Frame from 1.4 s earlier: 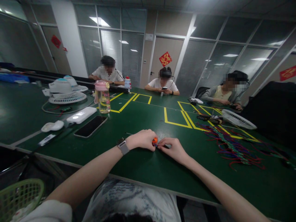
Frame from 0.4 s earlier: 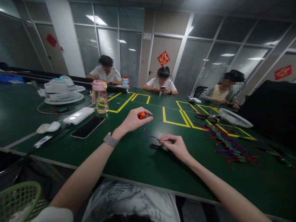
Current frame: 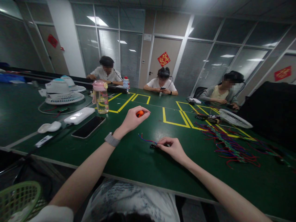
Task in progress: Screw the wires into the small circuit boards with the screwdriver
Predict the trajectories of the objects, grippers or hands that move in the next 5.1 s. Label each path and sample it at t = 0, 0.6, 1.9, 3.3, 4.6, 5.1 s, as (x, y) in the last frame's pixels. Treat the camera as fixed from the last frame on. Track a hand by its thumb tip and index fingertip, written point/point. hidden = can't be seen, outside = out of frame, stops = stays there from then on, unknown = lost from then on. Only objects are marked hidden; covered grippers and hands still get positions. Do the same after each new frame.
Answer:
orange-handled screwdriver: (140, 113) (145, 116) (145, 118) stops
small circuit board with red and blue wires: (155, 145) (217, 167) (225, 170) (221, 170) (221, 168) (252, 180)
left hand: (149, 114)/(150, 114) (153, 117)/(154, 118) (154, 119)/(155, 120) stops
right hand: (157, 145)/(158, 147) (220, 170)/(221, 170) (230, 175)/(229, 173) (217, 175)/(218, 173) (220, 179)/(214, 170) (255, 193)/(248, 181)

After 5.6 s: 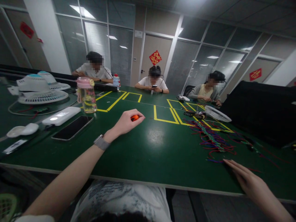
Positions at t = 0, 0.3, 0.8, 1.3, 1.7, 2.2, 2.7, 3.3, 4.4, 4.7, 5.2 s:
small circuit board with red and blue wires: (223, 161) (224, 162) (224, 162) (228, 165) stops
right hand: (234, 172)/(224, 162) (234, 170)/(225, 163) (234, 170)/(227, 164) (238, 173)/(231, 167) (240, 176)/(231, 169) (238, 171)/(236, 167) (228, 159)/(229, 161) (237, 163)/(235, 163) (236, 168)/(236, 168) stops

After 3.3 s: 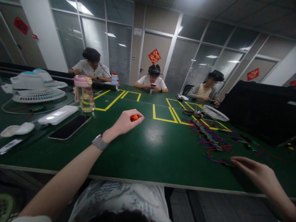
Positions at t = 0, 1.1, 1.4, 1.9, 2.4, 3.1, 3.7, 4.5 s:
right hand: (234, 161)/(232, 161) (233, 166)/(233, 166) (232, 165)/(232, 166) (232, 165)/(231, 165) (232, 165)/(231, 165) (231, 166)/(231, 165) (233, 172)/(230, 167) (233, 173)/(227, 166)

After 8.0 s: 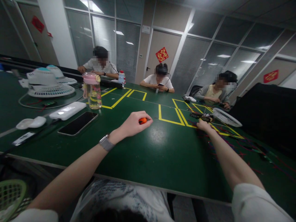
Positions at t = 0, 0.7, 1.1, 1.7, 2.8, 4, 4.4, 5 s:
orange-handled screwdriver: (143, 120) (144, 121) (144, 121) (148, 121) (157, 126) stops
small circuit board with red and blue wires: (196, 125) (176, 120) (173, 119) (151, 145) stops
left hand: (152, 122)/(152, 123) (152, 122)/(153, 124) (152, 122)/(153, 122) (150, 111)/(149, 111) (164, 125)/(166, 120) (150, 118)/(155, 105) (93, 125)/(93, 116) (112, 131)/(110, 121)
right hand: (194, 123)/(197, 122) (177, 117)/(180, 118) (175, 119)/(172, 117) (155, 149)/(152, 140) (154, 150)/(151, 140) (152, 131)/(154, 132) stops

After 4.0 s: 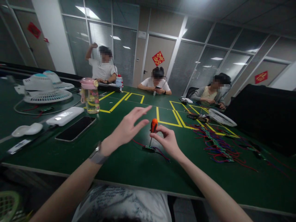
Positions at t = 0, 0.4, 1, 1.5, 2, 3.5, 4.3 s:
left hand: (147, 121)/(151, 109) (91, 130)/(91, 121) (111, 135)/(108, 125) (110, 137)/(104, 127) (110, 137)/(104, 127) unknown

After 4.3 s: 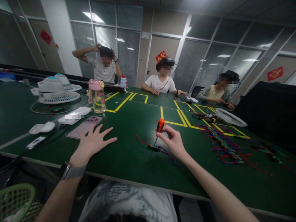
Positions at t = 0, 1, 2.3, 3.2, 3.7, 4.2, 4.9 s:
orange-handled screwdriver: (160, 128) (160, 128) (159, 130) (157, 128) (155, 127) stops
left hand: (116, 137)/(112, 127) (116, 138)/(114, 128) (166, 120)/(168, 124) (163, 120)/(166, 115) (160, 119)/(163, 115) (159, 119)/(161, 116) (156, 116)/(162, 112)
right hand: (157, 134)/(158, 134) (157, 133)/(158, 134) (152, 146)/(153, 141) (152, 148)/(152, 147) stops

